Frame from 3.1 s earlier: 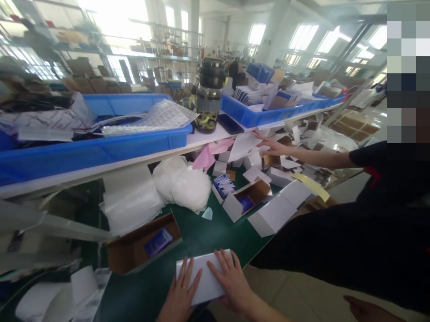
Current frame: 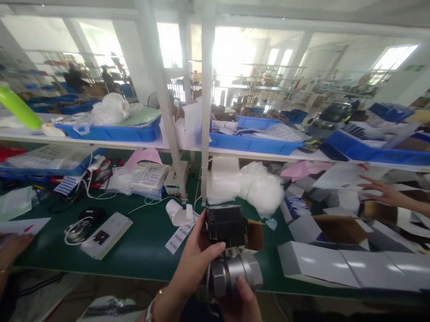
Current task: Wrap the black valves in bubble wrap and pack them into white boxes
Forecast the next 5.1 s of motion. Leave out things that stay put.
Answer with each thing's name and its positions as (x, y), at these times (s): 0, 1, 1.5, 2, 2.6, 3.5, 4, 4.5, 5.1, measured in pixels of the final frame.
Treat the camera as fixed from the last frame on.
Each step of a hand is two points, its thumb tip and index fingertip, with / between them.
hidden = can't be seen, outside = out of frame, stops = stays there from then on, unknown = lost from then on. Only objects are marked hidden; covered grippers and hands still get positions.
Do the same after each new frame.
black valve with steel body: (230, 249) (254, 267) (254, 261) (265, 258) (260, 241) (279, 244) (305, 248) (319, 251) (331, 257)
left hand: (222, 241)/(209, 210) (242, 250)/(223, 219) (245, 251)/(219, 217) (254, 256)/(230, 215) (288, 258)/(268, 224) (300, 264)/(268, 209) (306, 250)/(272, 208) (320, 249)/(284, 211) (334, 256)/(296, 213)

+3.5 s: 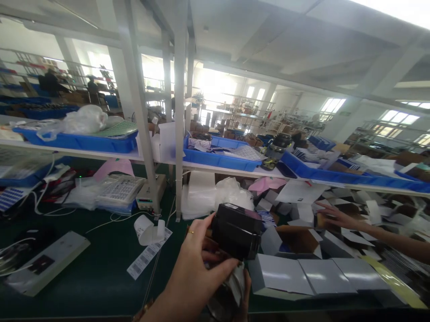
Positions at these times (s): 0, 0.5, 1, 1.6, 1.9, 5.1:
black valve with steel body: (232, 250) (237, 244) (250, 247) (259, 252) (262, 254) (219, 278)
left hand: (233, 258)/(218, 215) (235, 243)/(222, 214) (248, 243)/(234, 218) (256, 248)/(242, 219) (260, 251)/(243, 220) outside/(202, 237)

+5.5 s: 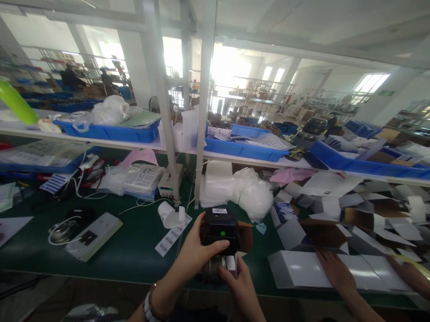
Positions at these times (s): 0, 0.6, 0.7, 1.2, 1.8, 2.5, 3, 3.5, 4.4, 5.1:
black valve with steel body: (220, 241) (217, 242) (218, 242) (214, 239) (182, 267) (169, 260) (160, 252) (159, 237) (188, 227) (232, 227)
left hand: (227, 241)/(211, 213) (205, 222)/(205, 214) (206, 224)/(205, 213) (200, 220)/(201, 208) (178, 248)/(180, 243) (157, 244)/(166, 241) (153, 245)/(163, 237) (154, 224)/(157, 223) (183, 222)/(183, 224) (218, 185)/(219, 186)
right hand: (320, 261)/(316, 252) (237, 271)/(229, 257) (206, 278)/(199, 264) (223, 265)/(219, 252) (201, 285)/(200, 272) (182, 258)/(182, 264) (186, 229)/(188, 238) (180, 238)/(180, 249) (206, 223)/(206, 225) (252, 234)/(249, 228)

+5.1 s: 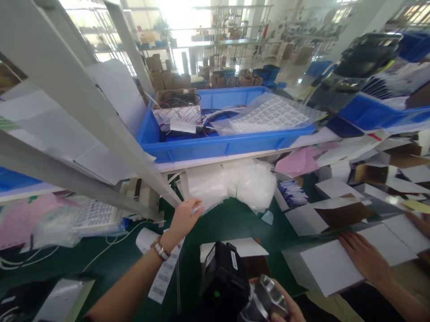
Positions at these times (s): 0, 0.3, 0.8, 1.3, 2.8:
black valve with steel body: (241, 286) (246, 289) (247, 293) (244, 315) (194, 320)
bubble wrap bag: hidden hidden (205, 190) (161, 229) hidden
left hand: (203, 207)/(204, 206) (201, 189)/(202, 190) (203, 185)/(200, 193) (141, 247)/(141, 250) unknown
right hand: (278, 305)/(266, 273) (341, 242)/(342, 232) (345, 251)/(345, 238) (352, 259)/(351, 245) outside

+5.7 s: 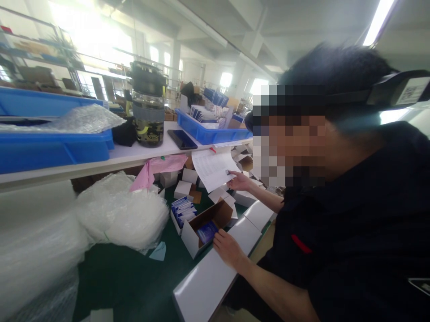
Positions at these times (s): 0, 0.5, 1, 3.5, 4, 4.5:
white cardboard box with brown interior: (99, 316) (99, 316) (99, 316) (99, 316) outside outside
right hand: (229, 170)/(227, 178) (225, 172)/(226, 176) (210, 257)/(214, 265) unknown

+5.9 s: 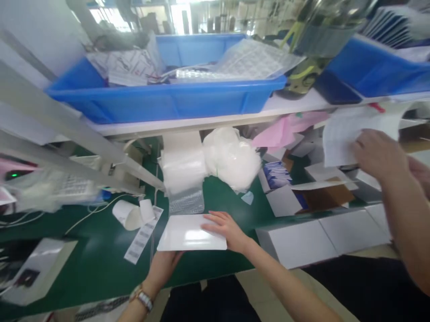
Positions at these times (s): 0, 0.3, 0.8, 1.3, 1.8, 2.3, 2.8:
white cardboard box with brown interior: (193, 234) (195, 237) (193, 233) (196, 234) (226, 262) (232, 260) (230, 264)
left hand: (180, 249)/(182, 242) (167, 247)/(166, 229) (179, 252)/(188, 224) (181, 252)/(189, 226) (218, 287)/(222, 251) (219, 281)/(227, 249) (223, 280)/(231, 254)
right hand: (213, 243)/(202, 227) (214, 262)/(205, 232) (213, 250)/(198, 226) (213, 252)/(199, 224) (250, 286)/(232, 246) (242, 284)/(228, 247) (243, 275)/(237, 247)

